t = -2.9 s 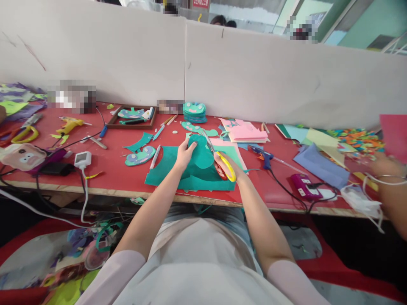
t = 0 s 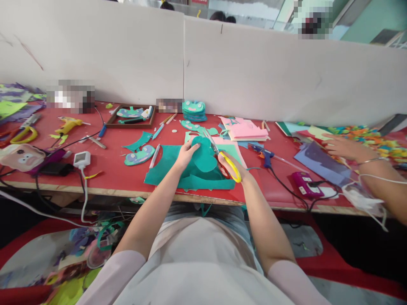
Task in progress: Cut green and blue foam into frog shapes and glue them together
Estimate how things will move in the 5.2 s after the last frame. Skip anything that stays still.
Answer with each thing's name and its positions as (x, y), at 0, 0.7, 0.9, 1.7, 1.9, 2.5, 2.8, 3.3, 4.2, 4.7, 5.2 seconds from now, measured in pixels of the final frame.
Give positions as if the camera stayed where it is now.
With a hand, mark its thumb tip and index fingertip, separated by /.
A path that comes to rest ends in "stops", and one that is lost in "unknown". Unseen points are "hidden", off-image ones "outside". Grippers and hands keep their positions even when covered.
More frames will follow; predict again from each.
yellow and red handled scissors: (223, 159) (223, 157) (223, 156) (222, 158) (222, 158) (222, 159) (222, 159) (222, 158) (224, 158) (223, 164) (234, 168)
dark teal frog-shaped cutout: (204, 153) (204, 153) (203, 152) (204, 153) (204, 153) (204, 154) (204, 153) (204, 153) (204, 152) (202, 151) (196, 145)
left hand: (201, 144)/(202, 142) (201, 144)/(202, 142) (200, 142)/(201, 141) (201, 144)/(202, 143) (201, 144)/(202, 144) (200, 143)/(200, 142) (200, 143)/(200, 141) (200, 144)/(201, 143) (201, 145)/(202, 144) (199, 143)/(200, 142) (192, 137)/(187, 144)

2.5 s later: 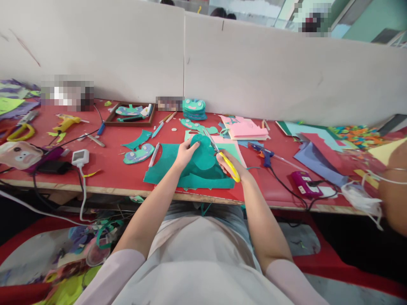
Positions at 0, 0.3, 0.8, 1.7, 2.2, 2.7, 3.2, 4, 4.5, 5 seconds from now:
yellow and red handled scissors: (222, 158) (222, 158) (223, 157) (224, 157) (223, 163) (234, 167) stops
dark teal frog-shaped cutout: (203, 152) (203, 152) (204, 152) (204, 151) (202, 150) (196, 143) (208, 142) stops
left hand: (200, 142)/(200, 141) (200, 142)/(200, 140) (200, 143)/(201, 142) (201, 143)/(201, 143) (199, 142)/(200, 141) (192, 136)/(186, 142) (200, 141)/(196, 146) (198, 141)/(193, 146) (197, 142)/(194, 132) (195, 142)/(195, 133)
right hand: (216, 155)/(215, 157) (216, 155)/(215, 158) (216, 154)/(216, 158) (215, 157)/(221, 159) (221, 151)/(221, 147) (204, 149)/(205, 150) (222, 142)/(220, 147) (220, 143)/(220, 148) stops

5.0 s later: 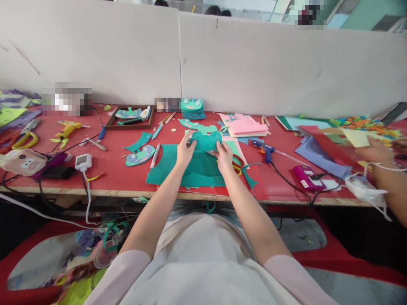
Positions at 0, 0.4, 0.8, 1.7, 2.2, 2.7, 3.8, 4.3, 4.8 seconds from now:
left hand: (195, 141)/(194, 132) (194, 140)/(194, 132) (194, 140)/(194, 131) (193, 140)/(194, 134) (201, 142)/(199, 143) (198, 140)/(197, 144) (196, 141)/(197, 146) (192, 140)/(194, 143) (193, 140)/(193, 143)
right hand: (218, 142)/(219, 146) (217, 142)/(219, 147) (217, 142)/(219, 148) (216, 142)/(217, 146) (219, 141)/(219, 146) (213, 142)/(212, 148) (211, 143)/(210, 146) (216, 141)/(213, 147) (218, 141)/(219, 146)

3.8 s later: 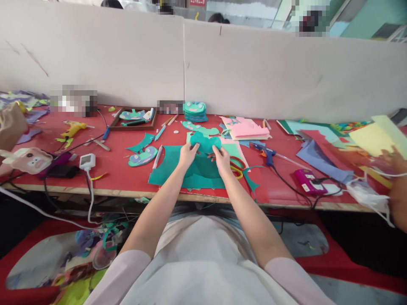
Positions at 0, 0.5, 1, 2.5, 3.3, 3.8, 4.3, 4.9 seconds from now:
yellow and red handled scissors: (233, 165) (233, 165) (233, 165) (225, 165) (225, 159) (243, 141) (239, 145) (227, 156)
left hand: (198, 143)/(199, 147) (195, 142)/(196, 145) (195, 142)/(196, 145) (193, 141)/(195, 145) (192, 141)/(194, 144) (196, 139)/(197, 139) (199, 142)/(200, 142) (202, 142)/(200, 138)
right hand: (213, 145)/(212, 148) (218, 143)/(215, 149) (220, 143)/(221, 148) (223, 166)/(227, 157) (223, 161)/(226, 158) (240, 142)/(238, 139) (236, 143)/(232, 146) (217, 155)/(220, 156)

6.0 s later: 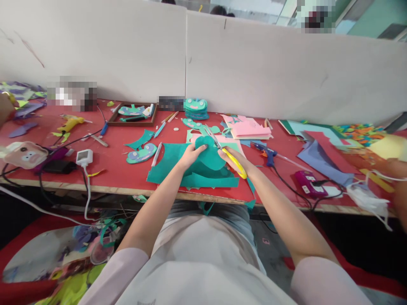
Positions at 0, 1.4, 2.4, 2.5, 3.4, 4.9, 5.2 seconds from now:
right hand: (216, 152)/(219, 155) (217, 153)/(220, 157) (217, 156)/(224, 160) (217, 156)/(225, 160) (221, 156)/(222, 159) (220, 158)/(227, 162) (220, 157)/(227, 160)

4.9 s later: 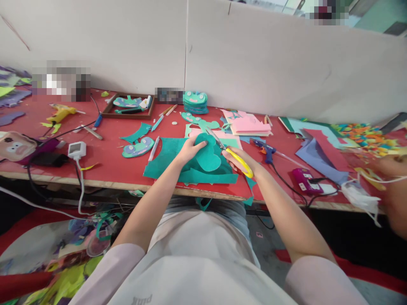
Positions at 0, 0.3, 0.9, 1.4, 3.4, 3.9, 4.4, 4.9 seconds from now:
yellow and red handled scissors: (230, 154) (230, 154) (231, 158) (237, 161) stops
dark teal frog-shaped cutout: (208, 152) (208, 152) (205, 143) (201, 138) (215, 134) (213, 138) (217, 145) (209, 145)
light green frog-shaped cutout: (209, 125) (209, 125) (209, 125) (209, 125) (207, 107) (213, 121) (218, 135) (211, 136)
left hand: (207, 141)/(208, 140) (207, 142)/(208, 140) (202, 135)/(200, 134) (198, 134)/(193, 134) (205, 110)/(205, 107) (201, 138)/(207, 130) (204, 144)/(213, 144) (199, 134)/(195, 141)
right hand: (220, 154)/(227, 157) (220, 153)/(226, 156) (230, 157)/(228, 150) (213, 135)/(216, 132) (229, 135)/(225, 142) (227, 136)/(224, 141) (229, 134)/(225, 134) (218, 138)/(218, 139)

